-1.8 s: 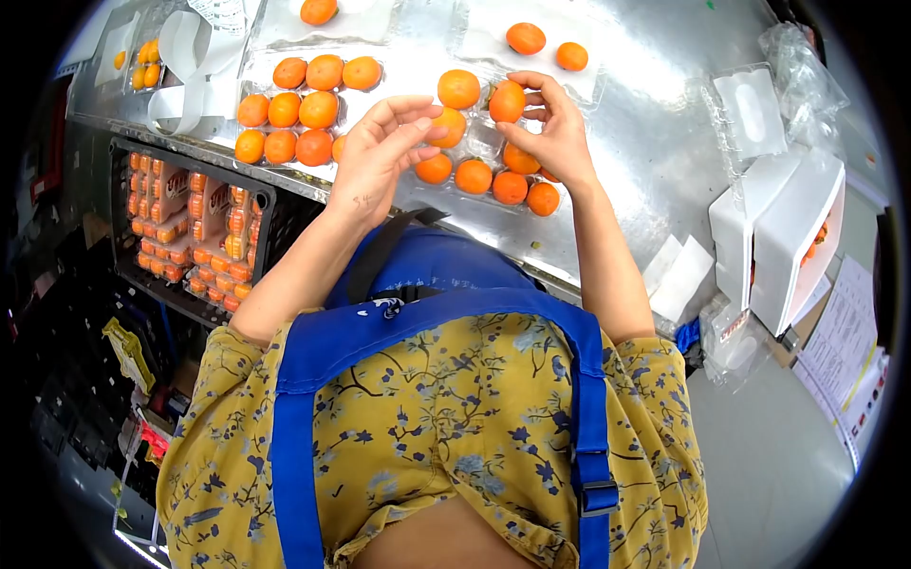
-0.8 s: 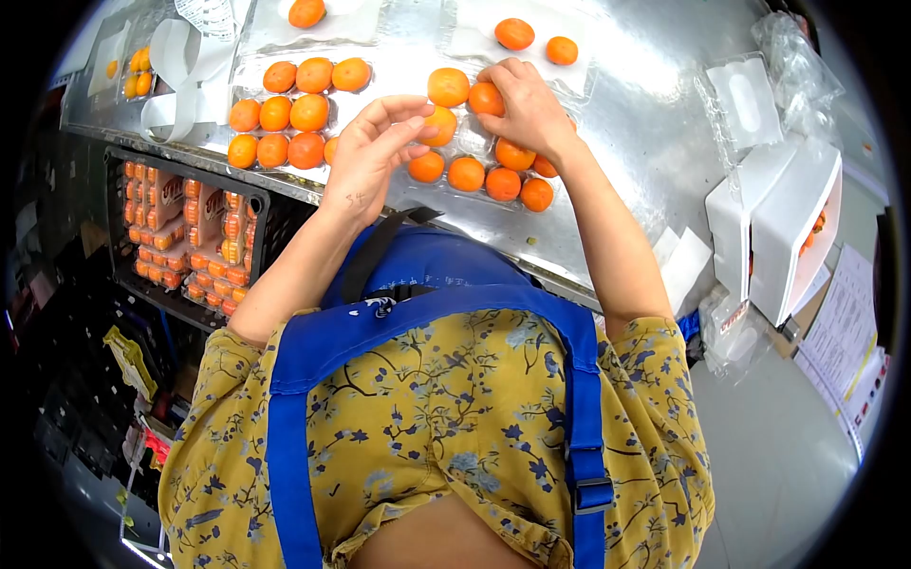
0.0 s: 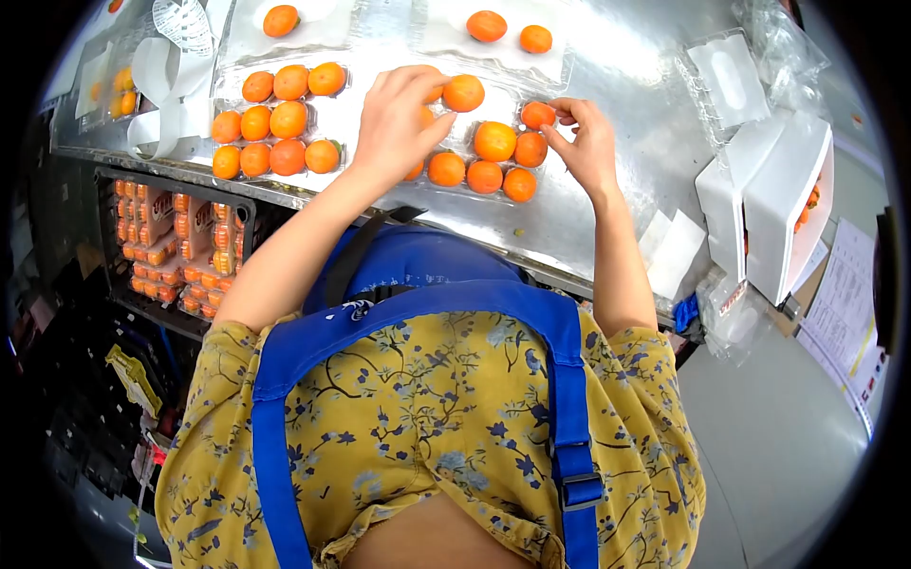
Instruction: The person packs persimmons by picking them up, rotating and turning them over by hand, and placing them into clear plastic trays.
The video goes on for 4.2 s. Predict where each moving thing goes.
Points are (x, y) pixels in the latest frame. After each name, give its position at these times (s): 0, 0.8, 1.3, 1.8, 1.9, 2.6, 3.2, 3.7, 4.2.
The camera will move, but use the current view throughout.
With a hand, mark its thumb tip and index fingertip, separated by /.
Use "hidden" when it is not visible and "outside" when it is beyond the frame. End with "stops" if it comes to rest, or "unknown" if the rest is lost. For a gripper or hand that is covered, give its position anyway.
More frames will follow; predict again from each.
red-orange persimmon: (538, 115) (540, 115) (539, 116) (542, 107) (536, 108) (496, 122) (555, 118) (815, 236) hidden
left hand: (444, 113)/(447, 74) (461, 112)/(473, 73) (451, 139)/(454, 88) (486, 146)/(485, 84) (493, 145)/(493, 81) (489, 148)/(503, 98) (496, 159)/(488, 70) (449, 152)/(435, 78) (435, 144)/(416, 79)
right hand: (546, 128)/(553, 105) (547, 133)/(553, 105) (541, 127)/(543, 105) (555, 112)/(539, 96) (557, 113)/(530, 96) (509, 141)/(498, 89) (559, 135)/(568, 89) (820, 243)/(813, 219) (508, 158)/(510, 116)

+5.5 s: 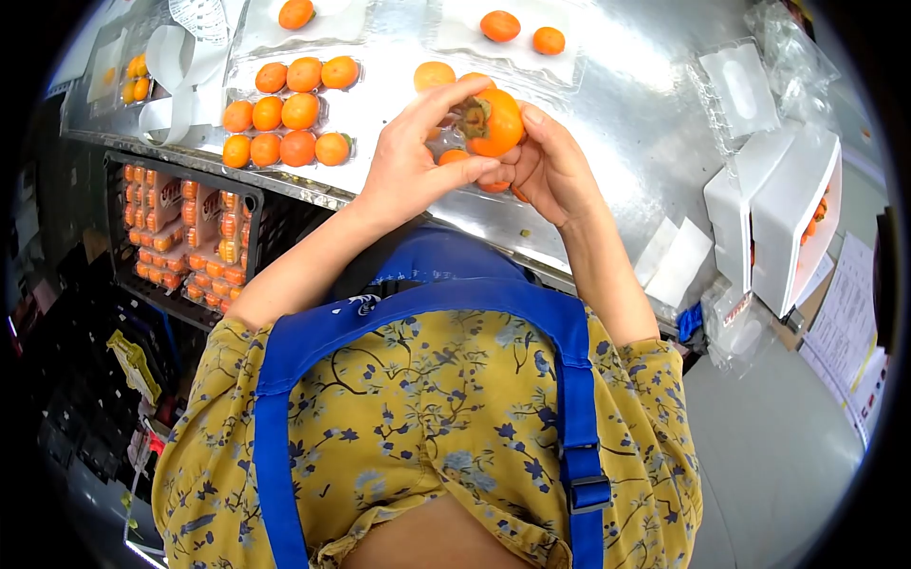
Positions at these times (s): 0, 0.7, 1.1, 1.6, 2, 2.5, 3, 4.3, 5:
yellow-orange persimmon: (492, 122) (474, 110) (475, 123) (533, 103) (555, 115) (557, 114) (525, 104) (518, 101) (518, 101)
orange persimmon: (536, 151) (536, 151) (536, 151) (536, 151) (536, 151) (536, 151) (536, 151) (552, 147) (513, 137)
left hand: (489, 162)/(486, 84) (459, 112)/(474, 96) (429, 82)/(488, 110) (430, 96)/(486, 135) (423, 97)/(476, 132) (425, 99)/(473, 131) (429, 101)/(473, 131) (421, 110)/(457, 127) (496, 174)/(511, 101)
right hand: (527, 111)/(484, 105) (496, 146)/(504, 82) (468, 164)/(476, 78) (540, 121)/(527, 82) (577, 120)/(542, 92) (551, 129)/(561, 97) (522, 120)/(531, 85) (544, 163)/(558, 132) (542, 129)/(495, 121)

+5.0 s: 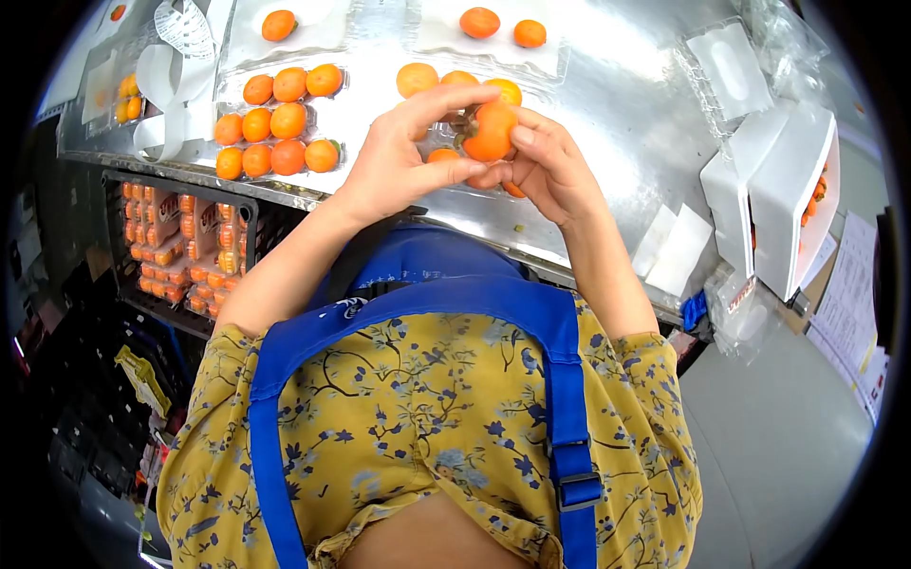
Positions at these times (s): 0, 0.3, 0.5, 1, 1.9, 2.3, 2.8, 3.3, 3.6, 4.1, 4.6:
orange persimmon: (490, 131) (488, 137) (473, 123) (483, 124) (473, 132) (443, 136) (449, 147) (445, 149) (443, 144) (442, 149) (441, 153)
left hand: (476, 170)/(487, 95) (477, 174)/(486, 98) (475, 150)/(479, 89) (434, 84)/(482, 110) (472, 168)/(466, 84) (430, 143)/(442, 110) (447, 170)/(436, 111) (457, 183)/(428, 115) (401, 127)/(453, 128) (391, 121)/(467, 144) (417, 152)/(442, 118)
right hand: (519, 121)/(474, 117) (514, 125)/(477, 128) (519, 120)/(496, 117) (482, 162)/(482, 83) (511, 94)/(453, 128) (453, 175)/(461, 89) (459, 182)/(442, 96) (455, 151)/(433, 97) (451, 169)/(444, 98) (442, 190)/(440, 103) (437, 178)/(438, 110)

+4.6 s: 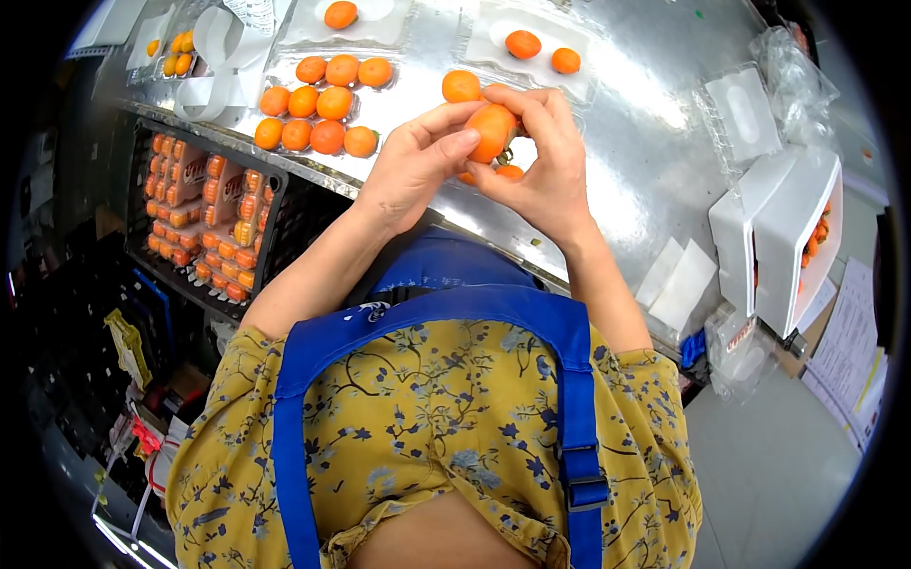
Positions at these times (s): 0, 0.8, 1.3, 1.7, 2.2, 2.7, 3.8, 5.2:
yellow-orange persimmon: (529, 112) (529, 112) (529, 112) (529, 112) (532, 113) (511, 133) (482, 133) (471, 131)
orange persimmon: (490, 132) (357, 120) (366, 105) stops
left hand: (468, 128)/(490, 109) (368, 134)/(359, 105) (371, 116)/(365, 89) (378, 114)/(370, 87) (405, 122)/(395, 86) (432, 148)/(429, 114) (453, 129)/(441, 99) (448, 103)/(451, 92)
right hand: (479, 160)/(492, 96) (500, 165)/(512, 116) (501, 162)/(509, 123) (550, 167)/(565, 142) (533, 131)/(543, 96) (507, 151)/(523, 117) (483, 152)/(493, 118) (454, 151)/(471, 72)

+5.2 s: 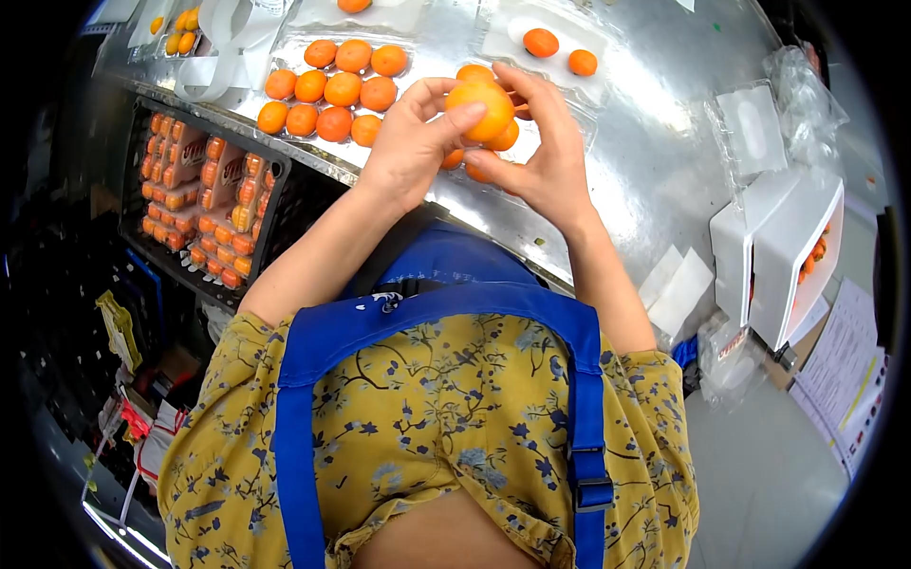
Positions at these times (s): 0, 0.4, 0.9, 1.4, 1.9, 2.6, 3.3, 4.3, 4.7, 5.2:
yellowish persimmon: (478, 110) (522, 110) (536, 106) (508, 126) (496, 120) (491, 127) (507, 120) (493, 126) (528, 115) (504, 128)
left hand: (472, 101)/(473, 88) (452, 92)/(476, 73) (494, 140)/(492, 75) (507, 161)/(509, 88) (494, 140)/(491, 90) (456, 85)/(504, 110) (504, 155)/(503, 82) (454, 92)/(505, 118) (478, 119)/(484, 104) (505, 164)/(498, 92)
right hand: (475, 150)/(499, 71) (501, 141)/(534, 73) (552, 133)/(521, 78) (536, 102)/(490, 104) (503, 155)/(509, 82) (497, 170)/(502, 90) (515, 131)/(509, 108) (497, 165)/(511, 87) (552, 137)/(530, 81) (537, 138)/(500, 97)

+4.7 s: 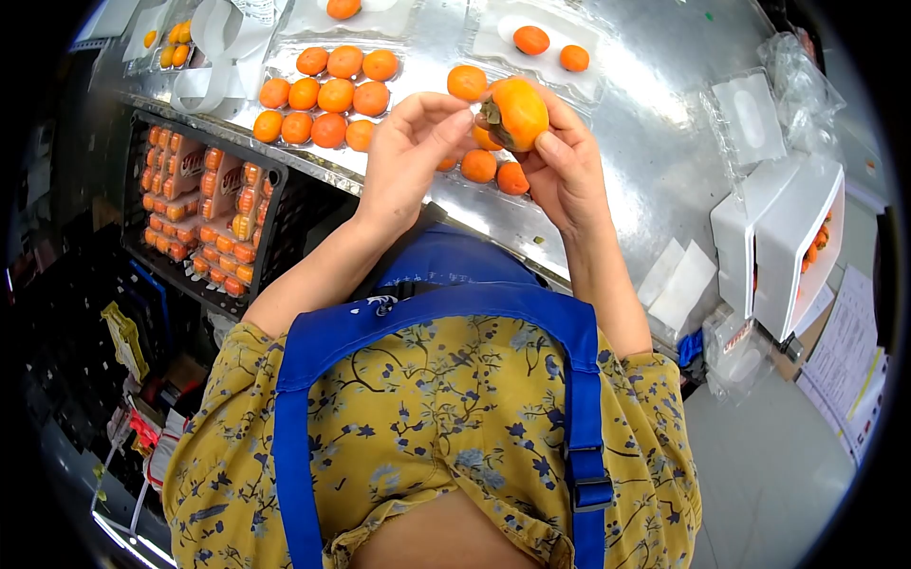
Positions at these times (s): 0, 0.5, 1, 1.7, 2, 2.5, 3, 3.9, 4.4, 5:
yellowish persimmon: (515, 114) (492, 127) (548, 109) (557, 140) (515, 142) (494, 139) (493, 142) (507, 141) (497, 130) (519, 134)
left hand: (465, 120)/(472, 105) (495, 164)/(483, 92) (481, 147)/(463, 79) (495, 133)/(527, 158) (484, 121)/(525, 144) (455, 100)/(530, 143) (452, 104)/(529, 139) (498, 146)/(504, 116) (498, 163)/(490, 95) (497, 157)/(489, 85)
right hand: (539, 134)/(516, 79) (524, 136)/(487, 97) (564, 133)/(551, 71) (563, 178)/(559, 99) (522, 177)/(519, 106) (519, 171)/(505, 103) (506, 174)/(494, 101) (512, 172)/(509, 102) (519, 161)/(510, 104) (525, 166)/(524, 95)

